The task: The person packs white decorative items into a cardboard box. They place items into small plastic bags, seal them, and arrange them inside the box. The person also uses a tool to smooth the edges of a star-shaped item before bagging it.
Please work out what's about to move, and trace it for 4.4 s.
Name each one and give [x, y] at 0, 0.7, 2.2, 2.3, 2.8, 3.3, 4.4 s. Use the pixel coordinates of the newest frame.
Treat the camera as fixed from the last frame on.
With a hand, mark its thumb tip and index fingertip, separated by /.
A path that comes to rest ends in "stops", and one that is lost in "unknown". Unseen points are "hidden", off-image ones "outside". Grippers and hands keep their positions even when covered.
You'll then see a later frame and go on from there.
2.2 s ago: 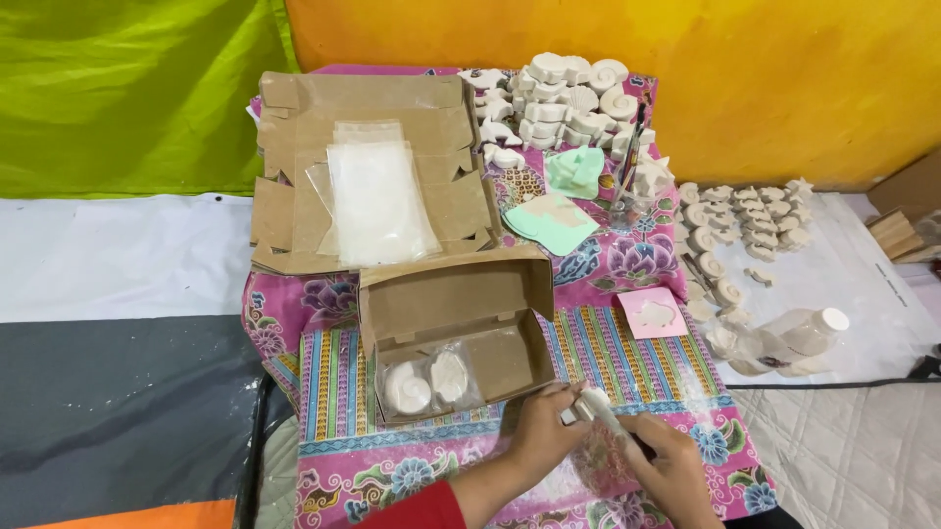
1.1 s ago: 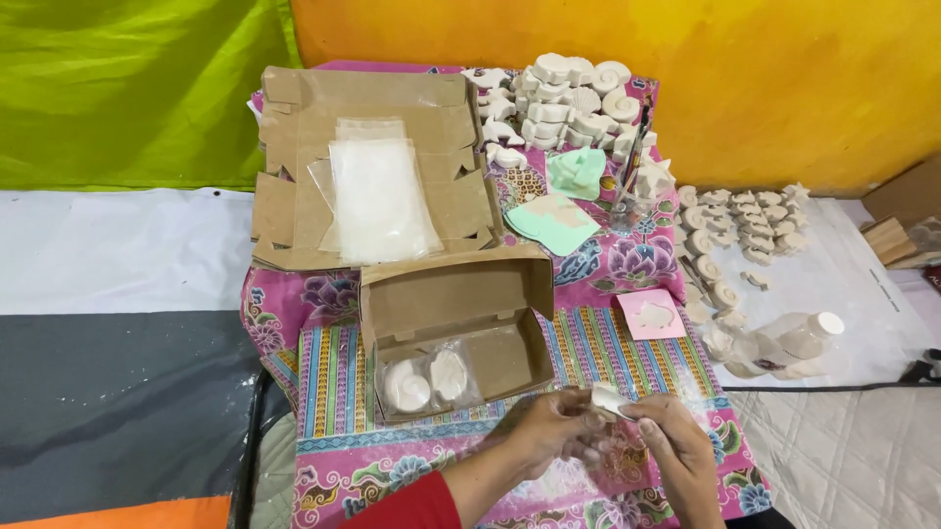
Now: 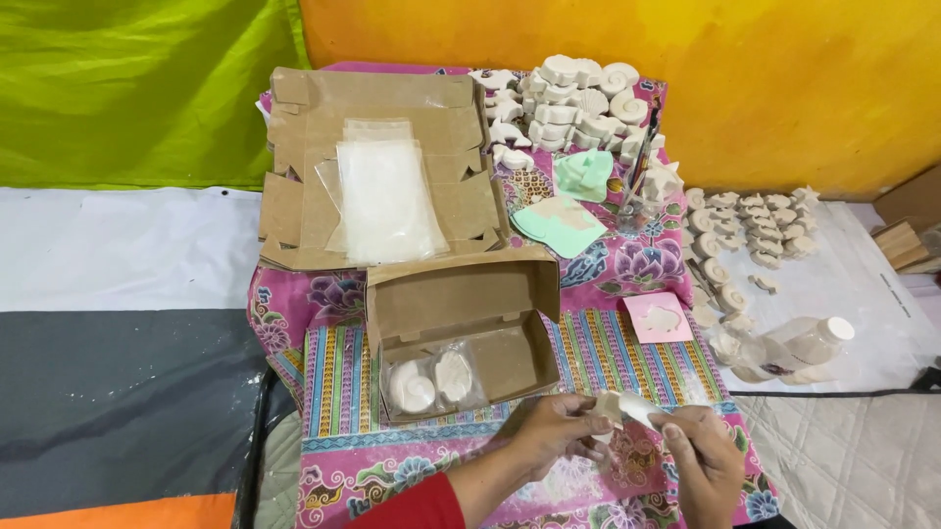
white plaster star: [606, 413] [606, 414] [601, 409] [602, 410] [601, 412] [604, 407] [594, 398]
white-handled utility knife: [641, 411] [631, 402] [642, 407] [650, 403] [625, 412] [656, 396] [635, 413]
left hand: [608, 427]/[609, 409] [609, 425]/[609, 414] [606, 418]/[606, 407] [605, 419]/[605, 406] [608, 420]/[605, 409] [606, 418]/[602, 402] [604, 417]/[597, 377]
right hand: [668, 427]/[655, 417] [636, 409]/[637, 396] [648, 408]/[658, 398] [657, 406]/[666, 381] [623, 423]/[619, 398] [668, 402]/[654, 382] [633, 425]/[640, 406]

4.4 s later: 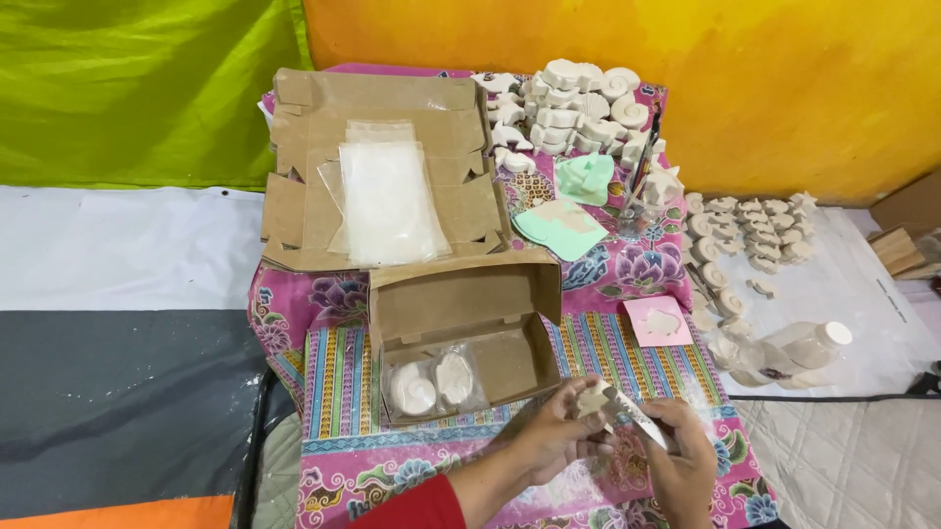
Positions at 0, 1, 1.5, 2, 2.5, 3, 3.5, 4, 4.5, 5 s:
white-handled utility knife: [635, 416] [625, 404] [649, 401] [649, 410] [657, 406] [624, 411] [648, 399] [608, 422] [626, 411] [632, 410]
left hand: [604, 420]/[597, 380] [597, 408]/[596, 394] [595, 409]/[598, 389] [588, 404]/[597, 392] [595, 406]/[605, 399] [592, 406]/[603, 396] [579, 389]/[596, 418] [588, 405]/[595, 412] [590, 405]/[592, 401] [591, 401]/[598, 400]
right hand: [633, 428]/[640, 409] [641, 419]/[631, 398] [653, 413]/[652, 396] [653, 418]/[655, 404] [658, 410]/[662, 400] [632, 422]/[627, 402] [643, 401]/[645, 393] [622, 426]/[614, 409] [618, 420]/[619, 404] [634, 419]/[634, 399]

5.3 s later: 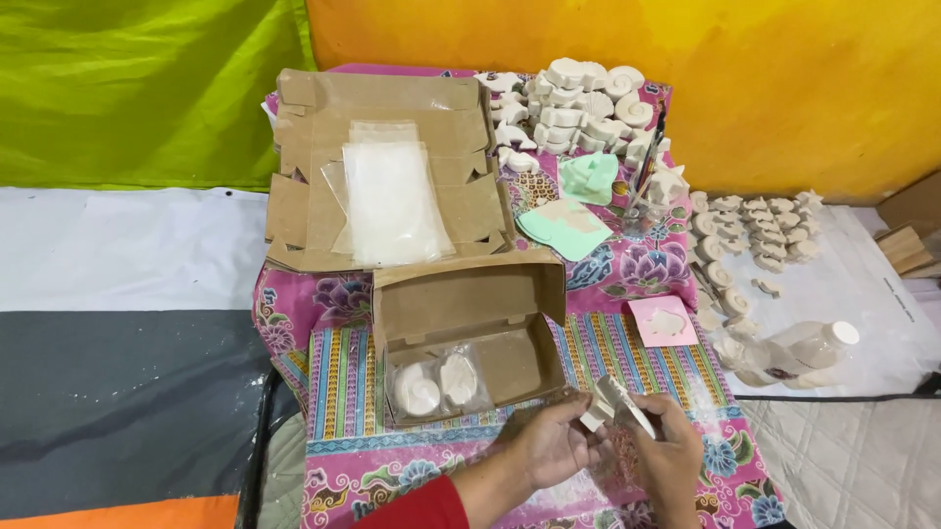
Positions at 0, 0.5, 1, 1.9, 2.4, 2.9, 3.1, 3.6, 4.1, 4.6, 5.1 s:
white plaster star: [597, 410] [585, 408] [597, 418] [602, 409] [607, 423] [613, 438] [596, 418] [613, 417] [615, 416] [616, 423] [621, 432]
left hand: [592, 401]/[604, 398] [575, 392]/[609, 406] [586, 395]/[613, 407] [584, 388]/[614, 389] [604, 394]/[615, 418] [600, 414]/[616, 422] [592, 398]/[610, 409] [605, 412]/[604, 412] [608, 413]/[614, 394] [605, 401]/[625, 417] [613, 424]/[630, 418]
right hand: [625, 419]/[631, 402] [642, 424]/[650, 421] [630, 418]/[642, 432] [647, 407]/[650, 418] [604, 393]/[594, 358] [672, 378]/[664, 353] [604, 430]/[602, 397] [615, 429]/[615, 387] [611, 436]/[631, 398] [607, 435]/[631, 409] [668, 374]/[631, 378]

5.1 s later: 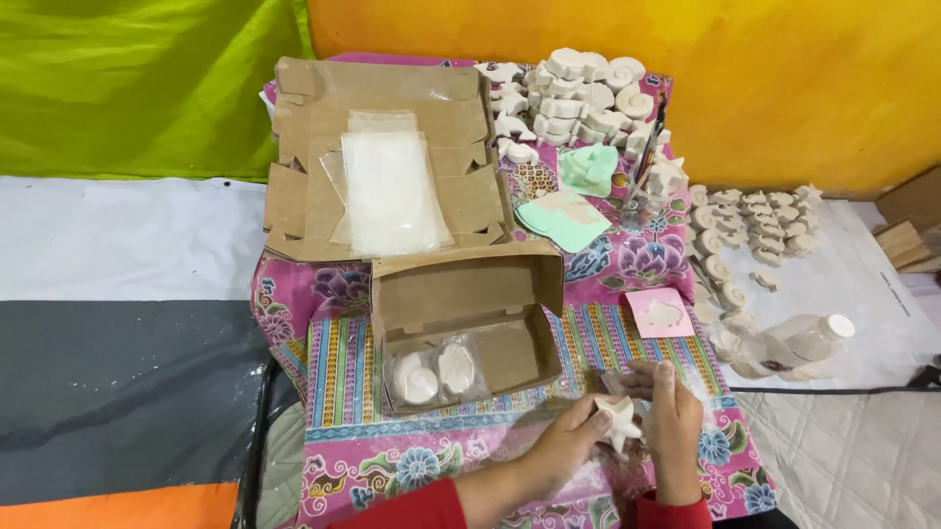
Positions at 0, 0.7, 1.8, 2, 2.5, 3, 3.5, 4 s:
white plaster star: [617, 423] [618, 409] [609, 414] [590, 418] [593, 412] [611, 400] [606, 409] [619, 409]
left hand: [610, 416]/[626, 410] [610, 414]/[620, 409] [607, 405]/[609, 406] [580, 399]/[585, 404] [576, 377]/[584, 401] [610, 410]/[616, 386] [618, 430]/[609, 396] [623, 438]/[602, 405]
right hand: [665, 367]/[629, 370] [616, 407]/[620, 375] [607, 426]/[608, 401] [587, 438]/[594, 409] [599, 437]/[609, 405] [617, 431]/[626, 418] [623, 433]/[619, 415] [674, 399]/[651, 407]

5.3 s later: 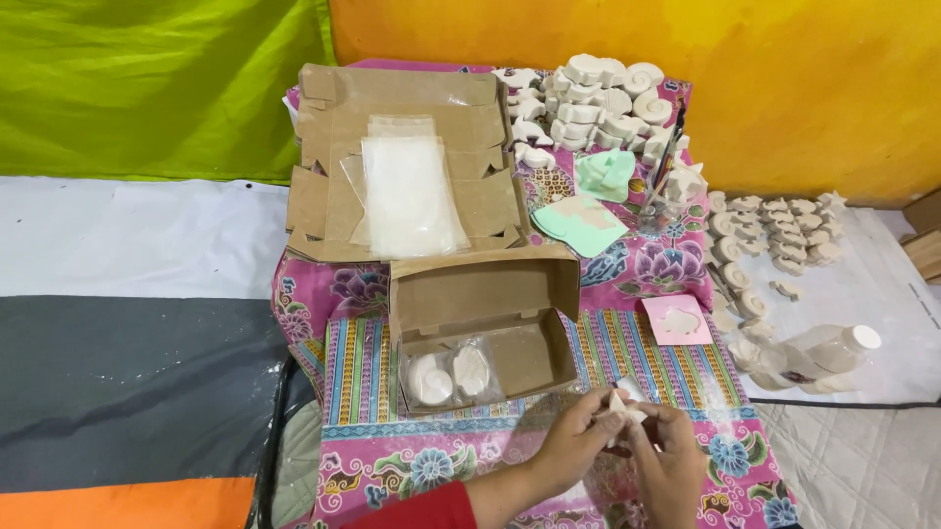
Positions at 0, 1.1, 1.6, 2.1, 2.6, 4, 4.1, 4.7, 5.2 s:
white plaster star: [622, 416] [660, 430] hidden hidden hidden hidden hidden hidden hidden
small clear plastic bag: hidden hidden [411, 204] [404, 193] [404, 176] [583, 420] [585, 415] [573, 462] [554, 462]
left hand: [621, 418]/[632, 401] [637, 470]/[660, 416] [438, 175]/[424, 152] [372, 184]/[358, 171] [400, 158]/[380, 144] [585, 430]/[574, 415] [574, 421]/[569, 408] [579, 459]/[563, 440] [523, 420]/[539, 417]
right hand: [631, 421]/[640, 410] [670, 432]/[659, 397] unknown

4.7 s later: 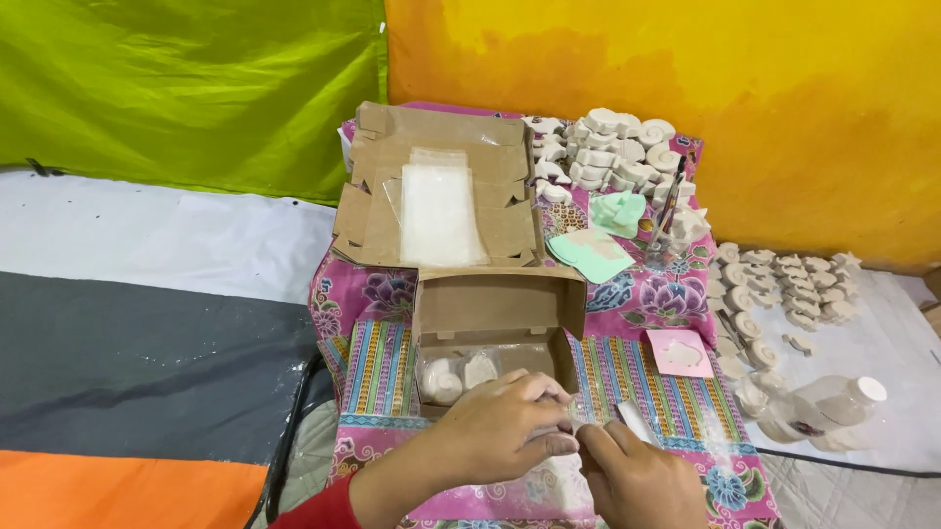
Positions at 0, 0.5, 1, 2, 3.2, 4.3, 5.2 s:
white plaster star: hidden hidden [598, 390] hidden [594, 393] [541, 428] [550, 406]
small clear plastic bag: [570, 457] [553, 460] [566, 459] [589, 443] [626, 349] [587, 409] [580, 361]
left hand: [574, 442]/[563, 433] [527, 412]/[542, 414] [564, 423]/[560, 428] [598, 412]/[597, 407] [656, 318]/[637, 242] [536, 455]/[546, 419] [546, 424]/[546, 392]
right hand: [593, 449]/[594, 452] [586, 466]/[606, 427] [600, 415]/[621, 398] [632, 423]/[619, 391] [602, 404]/[608, 371] [629, 434]/[640, 422] [552, 422]/[555, 399]

